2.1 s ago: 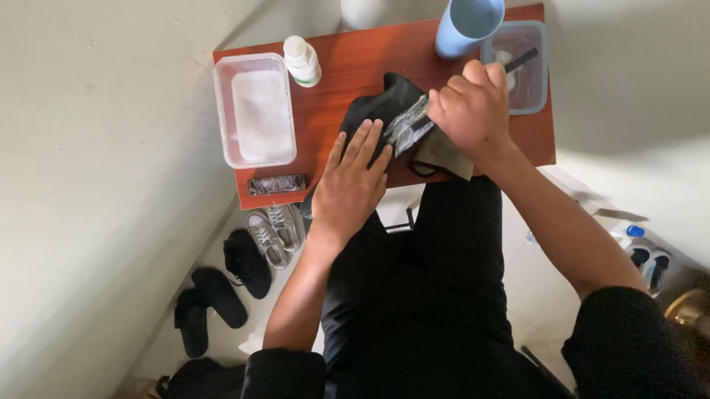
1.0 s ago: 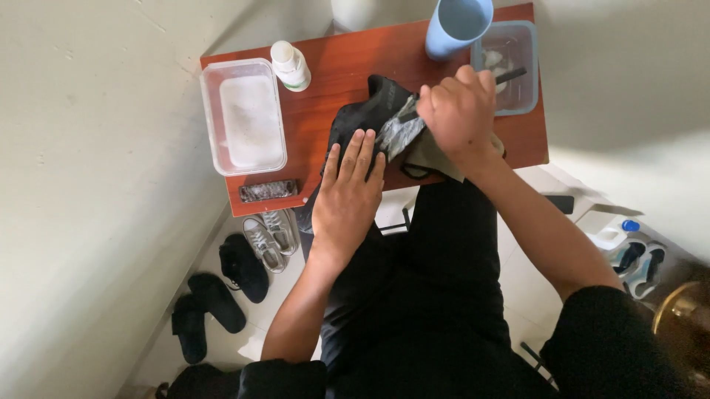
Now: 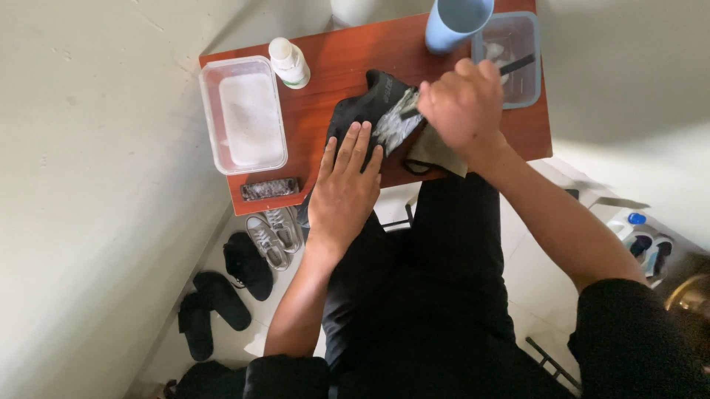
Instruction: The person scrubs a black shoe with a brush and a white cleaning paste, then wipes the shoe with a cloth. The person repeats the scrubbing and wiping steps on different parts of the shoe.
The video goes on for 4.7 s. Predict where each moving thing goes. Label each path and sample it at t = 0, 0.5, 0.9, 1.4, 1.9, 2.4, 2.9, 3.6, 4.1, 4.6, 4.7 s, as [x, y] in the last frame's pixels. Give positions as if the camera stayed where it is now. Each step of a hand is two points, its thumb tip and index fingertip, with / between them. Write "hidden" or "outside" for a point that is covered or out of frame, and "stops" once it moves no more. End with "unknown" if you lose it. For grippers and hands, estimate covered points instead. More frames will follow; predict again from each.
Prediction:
black toothbrush: [467, 86] [478, 94] [456, 114] [460, 93] [452, 104] [482, 99] [477, 100] [457, 93] [472, 74] [467, 76] [452, 88]
right hand: [426, 83]/[446, 102] [438, 87]/[456, 105] [413, 112]/[433, 126] [430, 83]/[441, 114] [411, 106]/[431, 121] [439, 90]/[461, 115] [433, 92]/[455, 117] [417, 85]/[438, 115] [432, 65]/[451, 93] [430, 67]/[446, 97] [420, 79]/[434, 108]

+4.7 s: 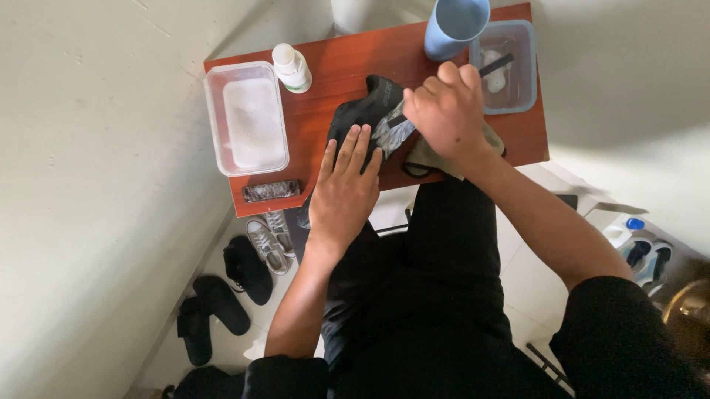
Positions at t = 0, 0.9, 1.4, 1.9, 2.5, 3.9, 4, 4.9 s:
black toothbrush: [450, 91] [460, 73] [453, 81] [453, 88] [445, 109] [460, 82] [441, 102] [487, 74]
right hand: [419, 83]/[433, 111] [422, 66]/[438, 94] [419, 75]/[436, 100] [417, 85]/[432, 101] [405, 111]/[421, 127] [428, 75]/[443, 99] [406, 97]/[425, 123] [455, 60]/[469, 85]

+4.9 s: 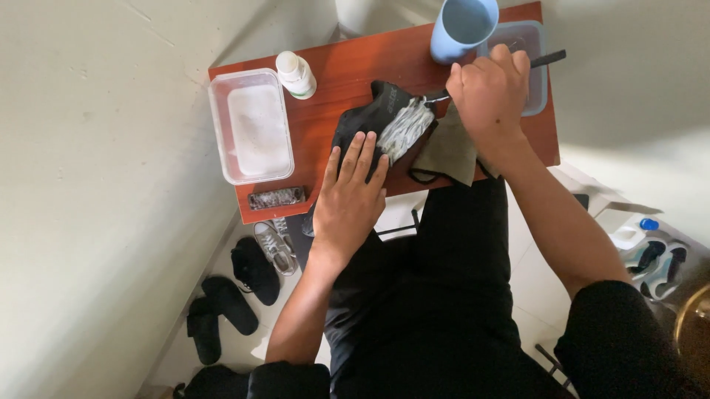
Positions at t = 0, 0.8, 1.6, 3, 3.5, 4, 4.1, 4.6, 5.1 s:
black toothbrush: [495, 78] [468, 86] [480, 95] [448, 110] [467, 99] [465, 102] [451, 116] [488, 101] [499, 124]
left hand: [380, 181]/[387, 157] [377, 177]/[387, 157] [379, 182]/[386, 156] [380, 186]/[386, 157] [379, 186]/[384, 161] [380, 185]/[382, 163] [378, 186]/[382, 164] [381, 189]/[381, 163] [397, 181]/[384, 139]
right hand: [462, 64]/[476, 89] [436, 77]/[452, 103] [439, 89]/[459, 110] [413, 103]/[436, 128] [431, 92]/[451, 119] [424, 98]/[447, 122] [411, 115]/[436, 139] [450, 94]/[471, 119] [477, 118]/[494, 142]

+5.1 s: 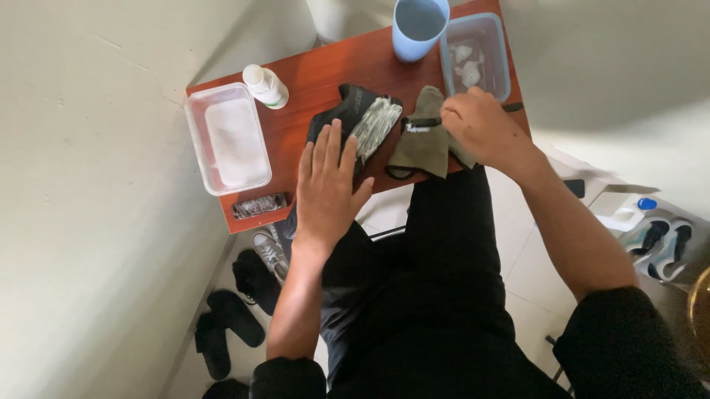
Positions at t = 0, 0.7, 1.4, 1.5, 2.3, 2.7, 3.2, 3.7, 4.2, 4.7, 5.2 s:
black toothbrush: [464, 115] [419, 94] [482, 21] [478, 16] [417, 96] [411, 97] [432, 83] [440, 95] [423, 124] [431, 115] [449, 94]
left hand: [371, 179]/[353, 139] [354, 164]/[333, 133] [407, 120]/[388, 93] [403, 121]/[383, 94] [353, 181]/[326, 147] [357, 177]/[335, 144] [353, 176]/[333, 142] [357, 179]/[338, 149] stops
right hand: [442, 111]/[461, 133] [382, 106]/[402, 117] [462, 8]/[466, 20] [448, 6]/[460, 14] [381, 113]/[399, 116] [374, 119]/[390, 120] [390, 90]/[412, 104] [396, 105]/[416, 112] [382, 134]/[401, 147] [391, 126]/[408, 135] [405, 94]/[425, 111]

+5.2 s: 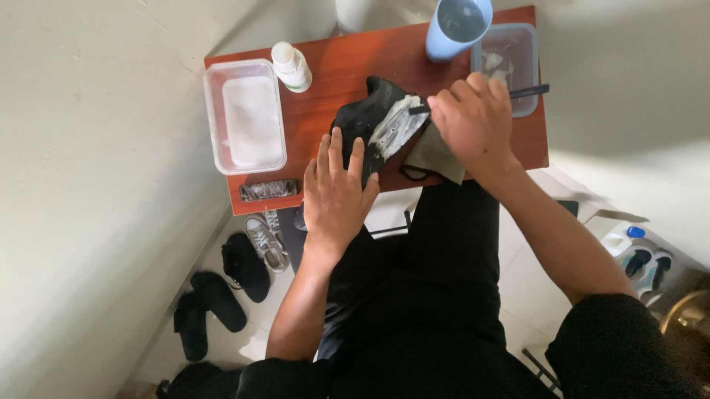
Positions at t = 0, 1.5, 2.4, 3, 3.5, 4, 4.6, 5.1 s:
black toothbrush: [479, 100] [453, 123] [468, 126] [461, 124] [489, 89] [492, 56] [320, 131] [288, 144]
left hand: [374, 174]/[359, 139] [376, 177]/[358, 142] [377, 177]/[359, 143] [378, 179]/[358, 146] [382, 170]/[360, 138] [445, 141]/[439, 119] [311, 168]/[300, 147] [285, 163]/[273, 150]
right hand: [434, 94]/[453, 114] [414, 123]/[428, 137] [426, 121]/[444, 134] [420, 117]/[436, 135] [458, 82]/[469, 90] [475, 56]/[478, 48] [295, 118]/[306, 110] [268, 135]/[284, 124]

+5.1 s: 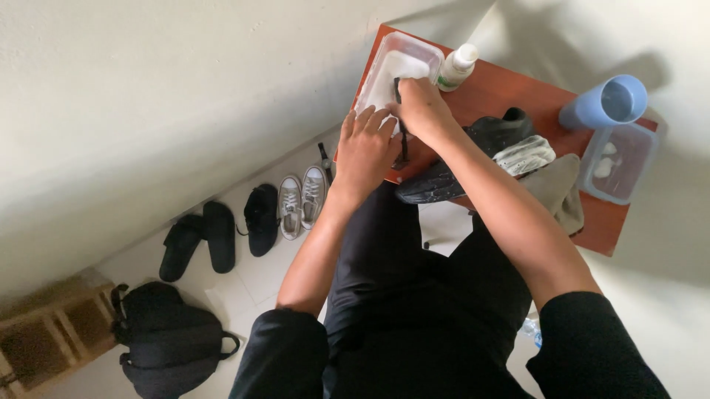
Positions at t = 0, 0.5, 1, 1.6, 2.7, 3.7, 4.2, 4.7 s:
black toothbrush: [401, 122] [382, 102] stops
olive green cloth with black trim: [555, 192] [555, 192] [555, 192] [569, 189] [553, 152] [506, 158] [541, 141] [540, 141]
left hand: [399, 135]/[394, 121] [487, 167]/[494, 149] [516, 193]/[528, 188] [537, 197]/[534, 192] [477, 157]/[476, 125] [475, 148]/[460, 119] [452, 154]/[450, 128] [466, 158]/[450, 132]
right hand: [387, 108]/[404, 104] [491, 122]/[497, 109] [516, 217]/[538, 193] [563, 195]/[561, 183] [486, 152]/[502, 126] [510, 142]/[532, 127] [476, 171]/[456, 159] [477, 168]/[474, 150]

